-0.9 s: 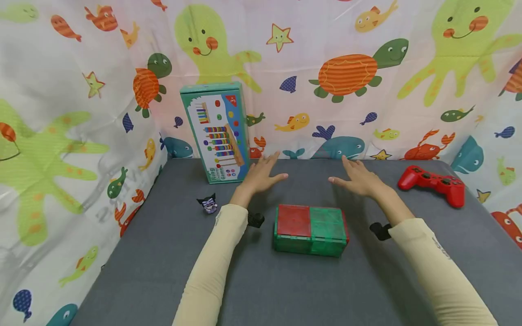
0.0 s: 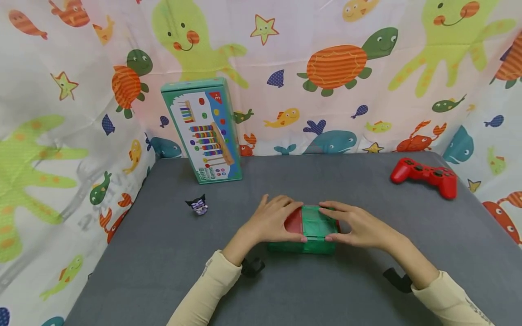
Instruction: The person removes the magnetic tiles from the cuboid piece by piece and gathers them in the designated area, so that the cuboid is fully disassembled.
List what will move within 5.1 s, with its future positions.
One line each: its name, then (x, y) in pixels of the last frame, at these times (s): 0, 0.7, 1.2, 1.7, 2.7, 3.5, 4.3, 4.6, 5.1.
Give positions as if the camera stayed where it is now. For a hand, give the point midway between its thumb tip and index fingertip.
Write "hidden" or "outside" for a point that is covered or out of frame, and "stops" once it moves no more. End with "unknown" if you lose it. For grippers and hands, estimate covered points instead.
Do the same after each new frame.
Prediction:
green magnetic tile: (319, 221) (318, 219) (318, 193) (314, 171) (299, 165) stops
red magnetic tile: (337, 225) (337, 225) (337, 225) (337, 225) (337, 225) (337, 225) (347, 231) (346, 232) (349, 196)
right hand: (323, 224) (322, 219) (330, 197) (328, 178) (312, 170) (337, 197) (353, 227) (356, 230) (364, 198)

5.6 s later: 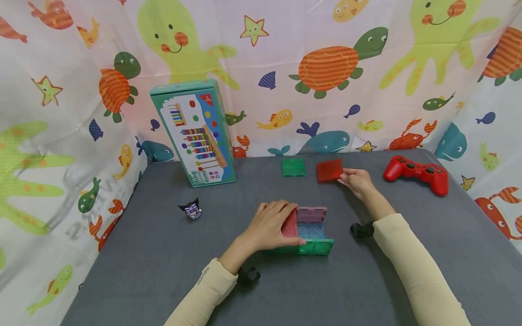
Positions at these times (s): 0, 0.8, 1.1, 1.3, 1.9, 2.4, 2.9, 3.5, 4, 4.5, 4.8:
green magnetic tile: (316, 247) (316, 247) (316, 247) (316, 247) (316, 246) (318, 245) (355, 196) (357, 175) (358, 167) (354, 166) (354, 165)
right hand: (342, 172) (336, 170) (341, 176) (343, 194) (327, 250) (335, 248) (368, 193) (372, 178) (370, 170) (369, 166) (363, 162)

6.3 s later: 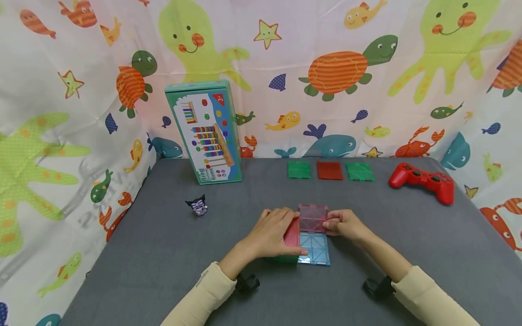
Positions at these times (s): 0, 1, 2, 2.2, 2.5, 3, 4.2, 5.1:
pale pink magnetic tile: (313, 218) (306, 194) (301, 194) stops
blue magnetic tile: (314, 249) (314, 249) (314, 249) (314, 249) (314, 249) (313, 244) (336, 195) (335, 194)
right hand: (324, 224) (318, 196) (318, 197) (321, 202) (329, 232) (325, 238) (352, 196) (313, 217)

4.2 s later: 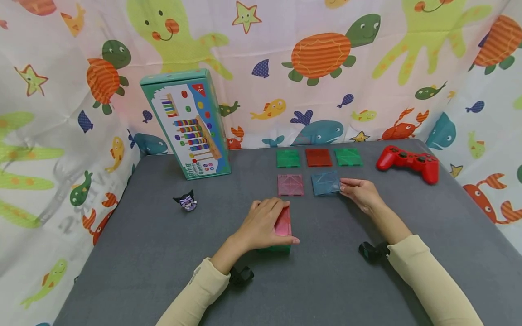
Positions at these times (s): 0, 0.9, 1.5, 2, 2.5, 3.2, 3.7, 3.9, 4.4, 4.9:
red magnetic tile: (282, 222) (282, 222) (273, 220) (272, 219) (320, 184) (358, 181) stops
left hand: (295, 221) (290, 218) (274, 218) (272, 217) (272, 218) (272, 217) (272, 218) (272, 218) (271, 215) (271, 213)
right hand: (341, 183) (303, 207) (285, 221) (285, 219) (335, 185) (373, 184) (370, 184) (372, 184) (318, 213) (281, 251)

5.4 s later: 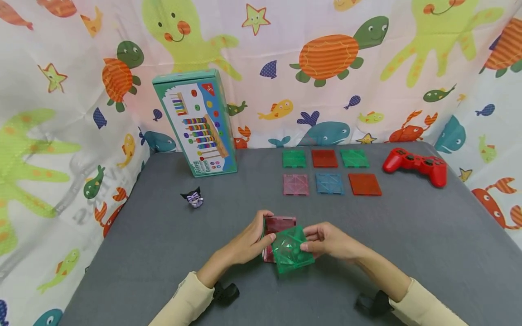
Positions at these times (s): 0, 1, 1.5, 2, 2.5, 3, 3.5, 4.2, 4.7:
green magnetic tile: (292, 250) (298, 211) stops
pale pink magnetic tile: (281, 224) (291, 247) (291, 247) (290, 246) (290, 243) (318, 205) (338, 208) (338, 213) (338, 213)
shiny magenta magnetic tile: (270, 252) (292, 273) stops
green magnetic tile: (263, 233) (269, 247) (272, 254) (270, 262) (273, 262) (274, 264) (273, 263) (274, 263) (270, 264)
left hand: (276, 222) (286, 245) (282, 246) (279, 244) (278, 244) (277, 245) (276, 246) (277, 248) (279, 259)
right hand: (300, 241) (312, 212) (316, 212) (299, 247) (300, 243) (327, 210) (349, 214) (355, 216) (313, 277)

